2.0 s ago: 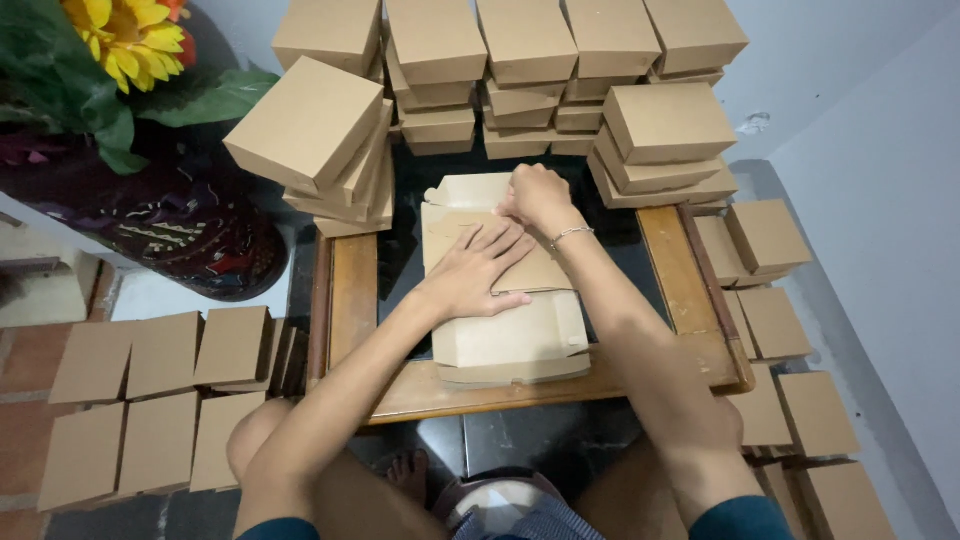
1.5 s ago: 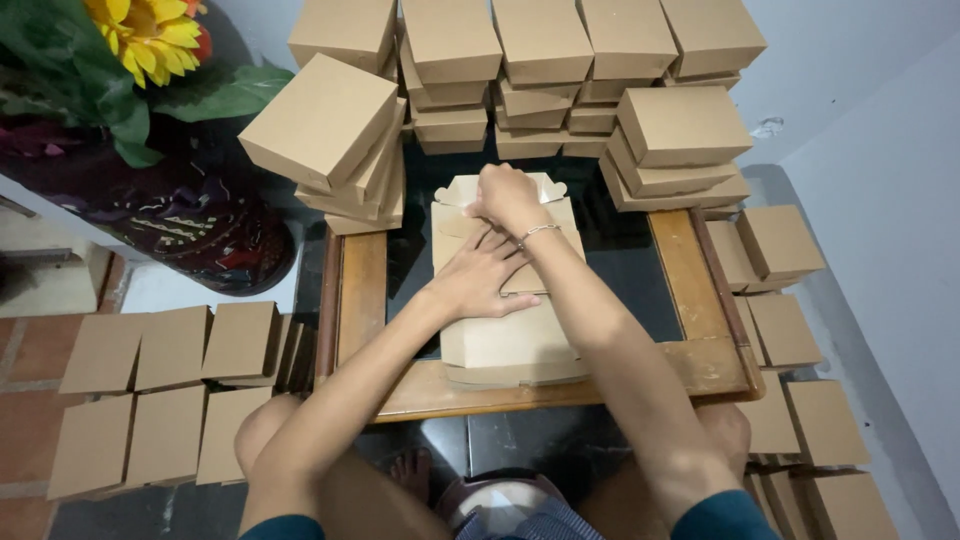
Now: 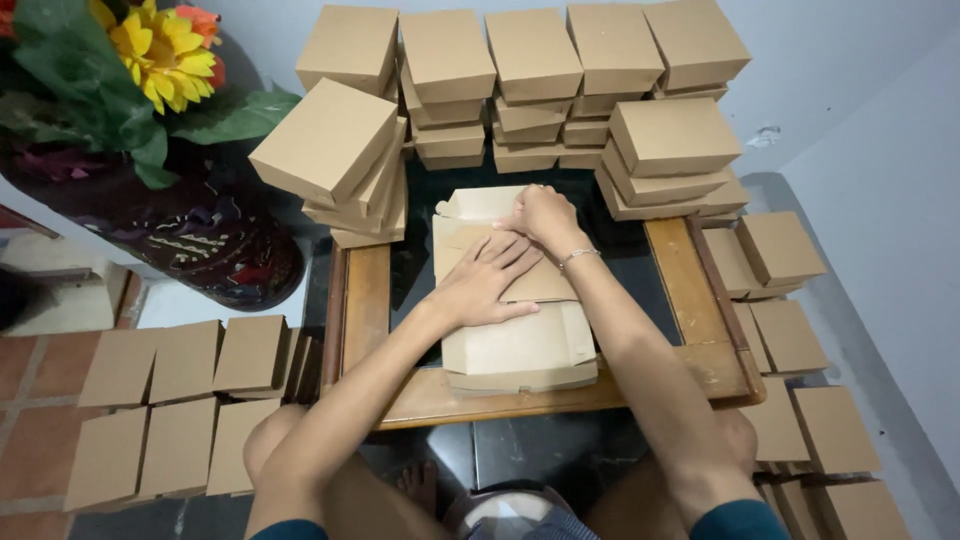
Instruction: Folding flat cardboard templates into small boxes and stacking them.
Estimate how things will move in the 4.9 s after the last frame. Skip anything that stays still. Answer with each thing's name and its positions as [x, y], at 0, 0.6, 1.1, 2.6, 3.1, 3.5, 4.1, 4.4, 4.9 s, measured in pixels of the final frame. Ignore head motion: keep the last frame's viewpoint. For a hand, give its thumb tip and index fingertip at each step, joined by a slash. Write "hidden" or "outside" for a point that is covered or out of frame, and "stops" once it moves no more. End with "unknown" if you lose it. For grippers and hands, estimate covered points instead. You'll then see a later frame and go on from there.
flat brown cardboard box template: [504, 260] [508, 259] [508, 254] [506, 250] [514, 236] [519, 175] [547, 231] [524, 278] [506, 291]
left hand: [543, 311]/[543, 256] [540, 313]/[540, 256] [533, 306]/[538, 253] [535, 292]/[526, 268] [511, 228]/[511, 218] [476, 163]/[477, 120] [440, 81]/[452, 68] [516, 235]/[519, 195] [507, 354]/[523, 335]
right hand: [494, 229]/[517, 225] [525, 225]/[548, 226] [533, 209]/[548, 215] [557, 179]/[555, 206] [630, 171]/[564, 176] [537, 189]/[573, 150] [538, 209]/[532, 199] [522, 250]/[516, 225] [513, 234]/[517, 201]

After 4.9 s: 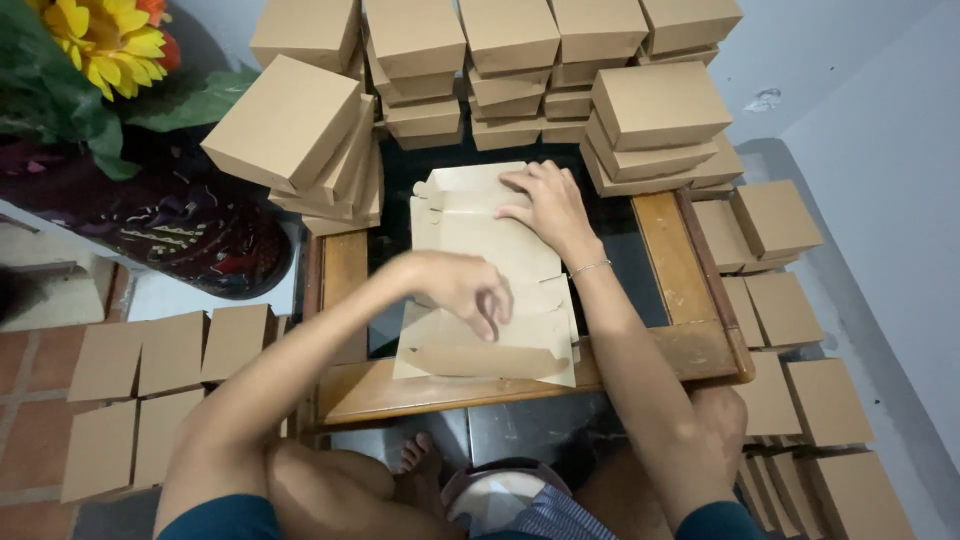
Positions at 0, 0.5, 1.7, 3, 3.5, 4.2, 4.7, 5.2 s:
left hand: [488, 344]/[505, 323] [518, 423]/[513, 380] [442, 208]/[454, 202] [460, 222]/[456, 219] [517, 269]/[515, 217] [539, 285]/[529, 225] stops
right hand: [496, 216]/[499, 181] [504, 213]/[497, 194] [521, 197]/[509, 186] [516, 220]/[512, 212] [515, 221]/[515, 209] [527, 207]/[529, 201] [526, 201]/[524, 200] [498, 205]/[500, 200]

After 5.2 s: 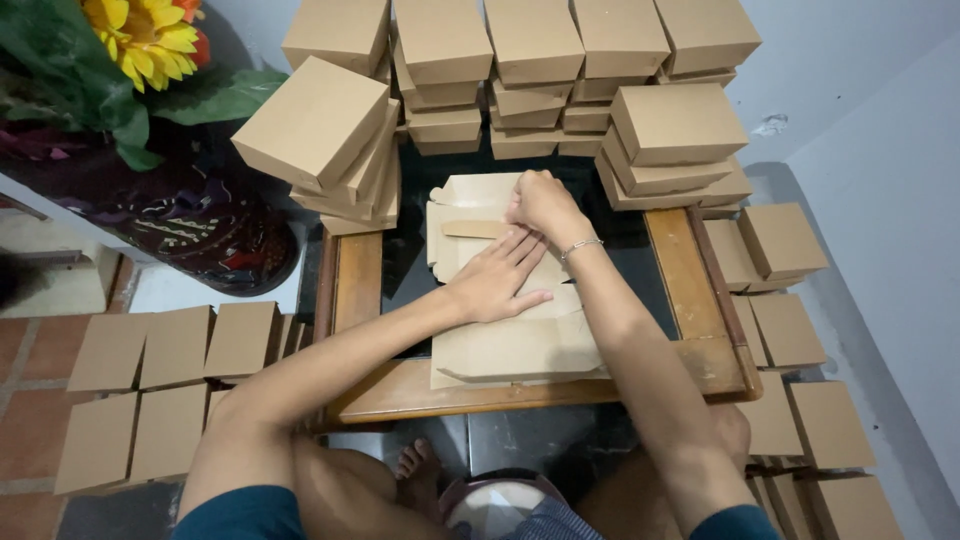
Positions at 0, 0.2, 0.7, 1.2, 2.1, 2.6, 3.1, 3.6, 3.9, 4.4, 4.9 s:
flat brown cardboard box template: [511, 294] [511, 294] [509, 296] [509, 296] [511, 298] [508, 298] [507, 295] [503, 295] [502, 299] [512, 261] [555, 254]
left hand: [552, 299]/[550, 242] [550, 299]/[548, 243] [551, 298]/[546, 251] [552, 299]/[544, 253] [549, 297]/[545, 248] [527, 289]/[525, 237] [484, 257]/[477, 225] [461, 235]/[467, 227] [455, 230]/[463, 227] [445, 185]/[449, 183] [440, 261]/[439, 269]
right hand: [513, 216]/[515, 211] [505, 218]/[507, 216] [488, 220]/[493, 213] [473, 221]/[484, 214] [490, 224]/[515, 215] [516, 225]/[548, 218] [545, 224]/[567, 219] [566, 218]/[570, 222] [562, 232]/[567, 230] [570, 278]/[576, 260] [622, 209]/[624, 181]

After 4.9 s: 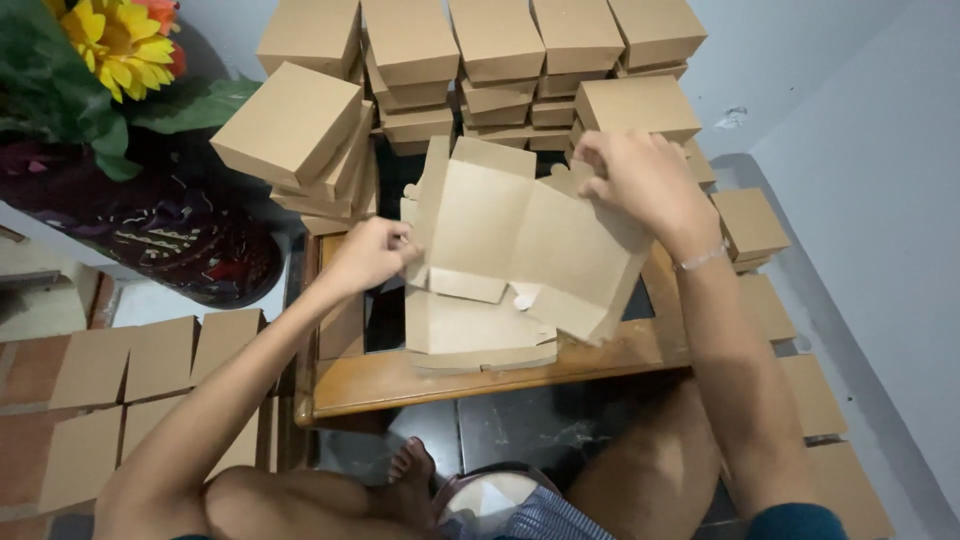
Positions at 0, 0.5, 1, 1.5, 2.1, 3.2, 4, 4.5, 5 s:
flat brown cardboard box template: [525, 240] [514, 260] [525, 259] [531, 259] stops
left hand: [416, 254]/[416, 262] [445, 287]/[437, 300] [445, 287]/[421, 291] [441, 339]/[442, 305] [451, 315]/[450, 306] [444, 300]/[454, 288] [443, 299]/[443, 276] stops
right hand: [583, 194]/[585, 167] [547, 162]/[543, 162] [472, 302]/[460, 284] [465, 314]/[463, 304] [459, 314]/[462, 308] [455, 320]/[450, 314] [451, 322]/[442, 312] [450, 323]/[441, 311] [451, 319]/[448, 312]

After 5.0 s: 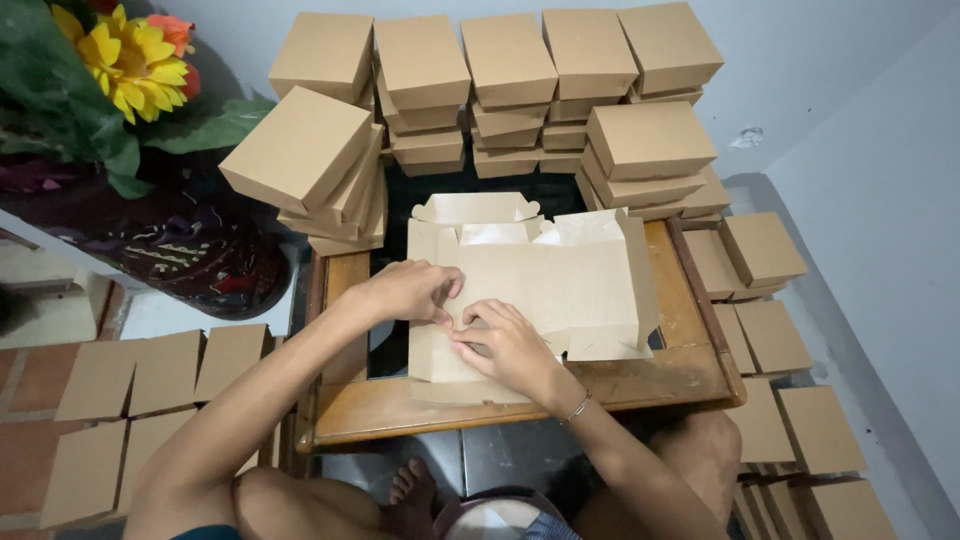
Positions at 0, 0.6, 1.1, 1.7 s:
left hand: [448, 327]/[448, 303] [450, 319]/[447, 305] [451, 318]/[447, 305] [445, 299]/[430, 292]

